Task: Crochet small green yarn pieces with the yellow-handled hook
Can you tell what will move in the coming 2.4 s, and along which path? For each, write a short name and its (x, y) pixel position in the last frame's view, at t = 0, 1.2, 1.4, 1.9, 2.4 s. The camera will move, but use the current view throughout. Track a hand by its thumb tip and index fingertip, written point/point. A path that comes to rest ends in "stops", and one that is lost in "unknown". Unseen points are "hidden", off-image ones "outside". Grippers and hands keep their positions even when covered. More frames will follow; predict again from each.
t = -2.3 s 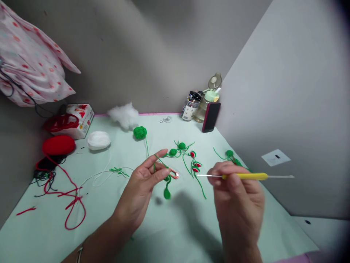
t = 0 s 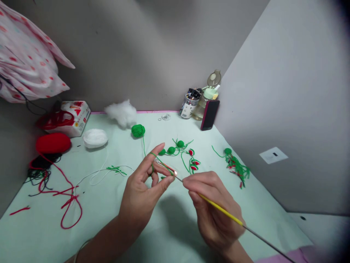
yellow-handled crochet hook: (220, 209) (200, 219) (228, 181) (220, 191) (226, 177)
green and red crochet piece with leaf: (167, 174) (175, 186) (172, 186) (174, 186) (173, 190)
green yarn ball: (138, 131) (138, 131) (138, 136) (128, 140) (123, 142)
left hand: (175, 173)/(160, 142) (183, 177)/(175, 155) (179, 173)/(175, 155) (179, 172)/(177, 158) (180, 174)/(178, 158)
right hand: (192, 191)/(183, 187) (187, 185)/(176, 181) (202, 178)/(194, 178) (195, 180)/(185, 177) (205, 174)/(196, 176)

